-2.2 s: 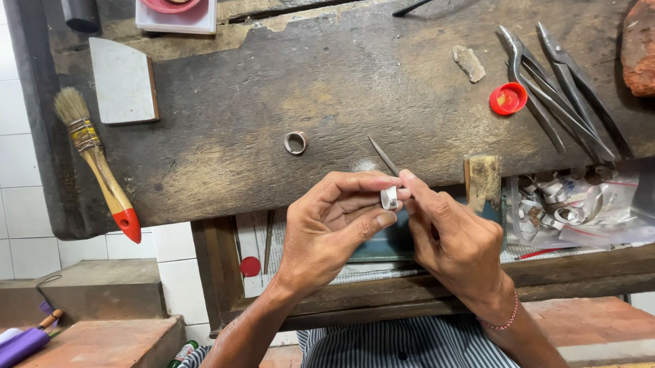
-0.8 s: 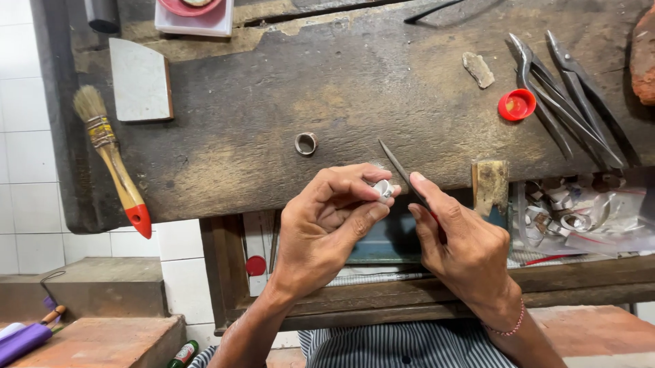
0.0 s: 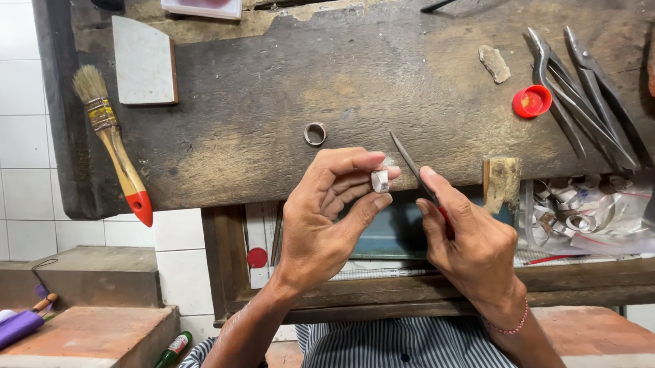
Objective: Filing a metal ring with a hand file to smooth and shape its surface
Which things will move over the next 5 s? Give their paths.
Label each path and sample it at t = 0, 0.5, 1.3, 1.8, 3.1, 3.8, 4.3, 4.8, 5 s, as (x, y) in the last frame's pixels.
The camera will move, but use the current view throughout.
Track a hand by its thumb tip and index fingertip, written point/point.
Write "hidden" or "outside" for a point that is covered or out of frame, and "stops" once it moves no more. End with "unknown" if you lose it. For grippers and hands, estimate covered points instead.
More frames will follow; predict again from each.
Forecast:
silver ring: (380, 181) (382, 182) (382, 180) (379, 175) (390, 188) (396, 193) (390, 188) (384, 182) (384, 179)
left hand: (388, 199)/(377, 161) (390, 199)/(379, 162) (386, 197)/(381, 166) (381, 191)/(373, 154) (391, 202)/(392, 178) (393, 200)/(396, 182) (387, 189)/(397, 180) (383, 193)/(386, 169) (389, 192)/(375, 164)
right hand: (425, 202)/(430, 175) (425, 203)/(430, 174) (423, 204)/(429, 175) (422, 203)/(428, 175) (425, 203)/(428, 176) (423, 205)/(430, 175) (427, 206)/(430, 179) (436, 210)/(429, 181) (437, 213)/(432, 180)

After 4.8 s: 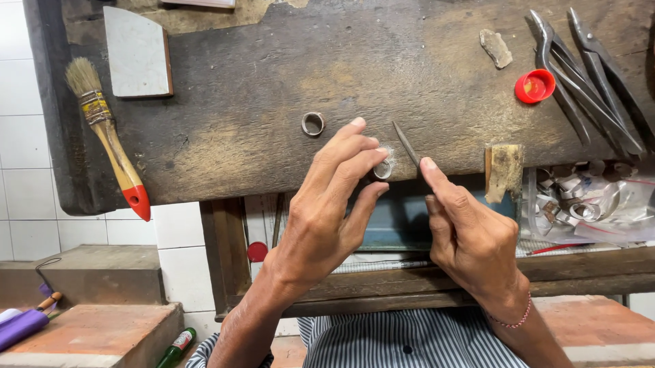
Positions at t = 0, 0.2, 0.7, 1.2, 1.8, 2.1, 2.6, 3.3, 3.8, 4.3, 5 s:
silver ring: (382, 170) (381, 167) (383, 166) (386, 167) (384, 164) (386, 166) (384, 164) (385, 165) (386, 164) (385, 165) (396, 171)
red-handled hand file: (418, 165) (420, 165) (417, 175) (408, 185) (403, 186) (391, 157) (400, 180) (396, 174) (405, 185) (407, 180) (429, 158)
left hand: (381, 181)/(384, 156) (387, 179)/(372, 151) (385, 178)/(372, 157) (388, 177)/(376, 162) (384, 175)/(374, 160) (385, 175)/(375, 161) (382, 174)/(374, 162) (381, 174)/(373, 162) (387, 172)/(375, 163) (387, 171)/(375, 166) (396, 187)/(381, 164)
right hand: (436, 198)/(428, 168) (436, 202)/(430, 167) (439, 213)/(432, 181) (432, 228)/(424, 194) (429, 222)/(417, 197) (420, 197)/(406, 166) (432, 213)/(411, 189) (422, 210)/(407, 180) (434, 224)/(420, 194) (432, 219)/(424, 187) (449, 186)/(438, 158)

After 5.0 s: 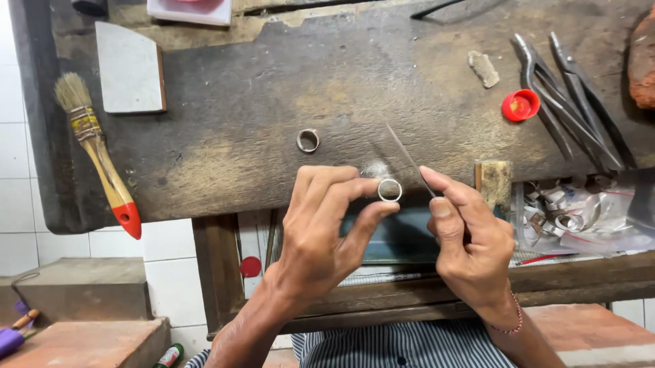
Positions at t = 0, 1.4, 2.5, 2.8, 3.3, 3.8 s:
red-handled hand file: (421, 175) (414, 193) (389, 181) (407, 200) (408, 193) (410, 194)
left hand: (390, 206)/(376, 184) (384, 192)/(374, 172) stops
right hand: (440, 203)/(429, 175) (432, 231)/(427, 199) (416, 216)/(403, 188) (435, 239)/(421, 210) (433, 230)/(422, 199) (434, 231)/(423, 200)

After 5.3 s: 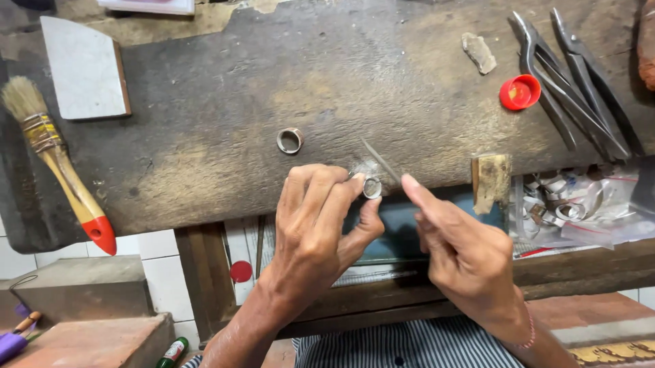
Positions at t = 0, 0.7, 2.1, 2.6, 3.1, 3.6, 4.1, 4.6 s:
silver ring: (372, 188) (375, 186) (375, 185) (392, 192) (423, 224) (424, 224) (399, 208) (373, 199)
red-handled hand file: (397, 178) (398, 205) (402, 197) (448, 184) (433, 205) (433, 205) (431, 192) (415, 196)
left hand: (371, 194)/(360, 187) (376, 191)/(364, 184) (377, 190)/(364, 186) (391, 206)/(379, 185) (421, 251)/(419, 219) (420, 247)/(423, 213) (398, 232)/(393, 197) (374, 221)/(368, 184)
right hand: (422, 221)/(412, 184) (427, 246)/(415, 216) (436, 235)/(421, 206) (460, 216)/(440, 192) (438, 233)/(439, 215) (436, 233)/(440, 212) (439, 221)/(446, 199) (424, 220)/(437, 189)

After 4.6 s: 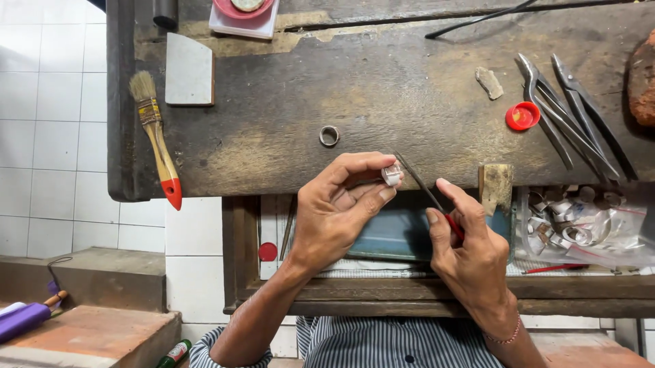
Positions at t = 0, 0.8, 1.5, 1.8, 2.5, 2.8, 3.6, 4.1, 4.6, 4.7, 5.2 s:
silver ring: (392, 175) (407, 188) (415, 182) (417, 182) (418, 179) (419, 176) (413, 174) stops
red-handled hand file: (428, 191) (430, 187) (434, 192) (428, 193) (437, 194) (429, 198) (417, 183) (427, 191) (430, 176) (427, 187) (426, 185)
left hand: (391, 193)/(389, 163) (412, 200)/(402, 180) (425, 195)/(406, 177) (426, 196)/(409, 175) (422, 192)/(409, 174) (421, 187)/(408, 167) (413, 188)/(404, 168) (417, 186)/(404, 167) (418, 184)/(408, 172) (417, 183)/(406, 171) (416, 178)/(405, 175)
right hand: (434, 214)/(446, 185) (447, 217)/(444, 190) (452, 233)/(449, 205) (447, 230)/(441, 204) (454, 230)/(450, 201) (450, 232)/(442, 205) (439, 221)/(431, 190) (450, 228)/(442, 198) (450, 213)/(444, 183) (451, 224)/(442, 195) (451, 221)/(442, 193)

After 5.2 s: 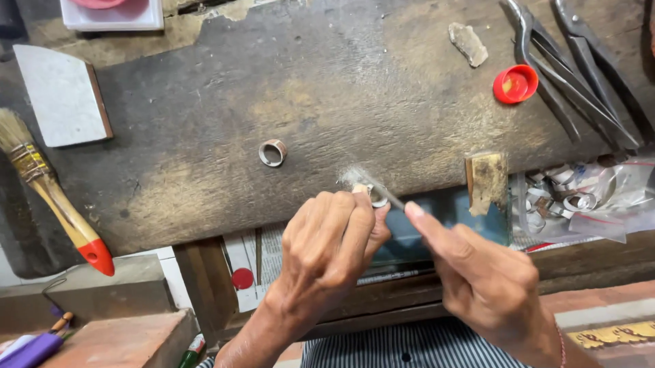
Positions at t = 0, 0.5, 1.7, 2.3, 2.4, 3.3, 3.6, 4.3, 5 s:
red-handled hand file: (398, 203) (399, 204) (382, 183) (377, 178) (390, 183) (382, 187) (383, 187) (385, 185) (405, 196)
left hand: (382, 206)/(368, 201) (384, 207)/(368, 210) (380, 206)/(367, 222) (380, 207)/(369, 208) (380, 207)/(368, 208) (381, 210)/(367, 210) (383, 210)/(366, 200) (386, 212)/(362, 197) (385, 212)/(367, 187)
right hand: (434, 245)/(418, 214) (433, 247)/(416, 215) (410, 220)/(394, 190) (411, 218)/(392, 184) (425, 229)/(408, 194) (417, 225)/(397, 196) (415, 229)/(400, 196) (414, 230)/(402, 195) (433, 239)/(422, 204)

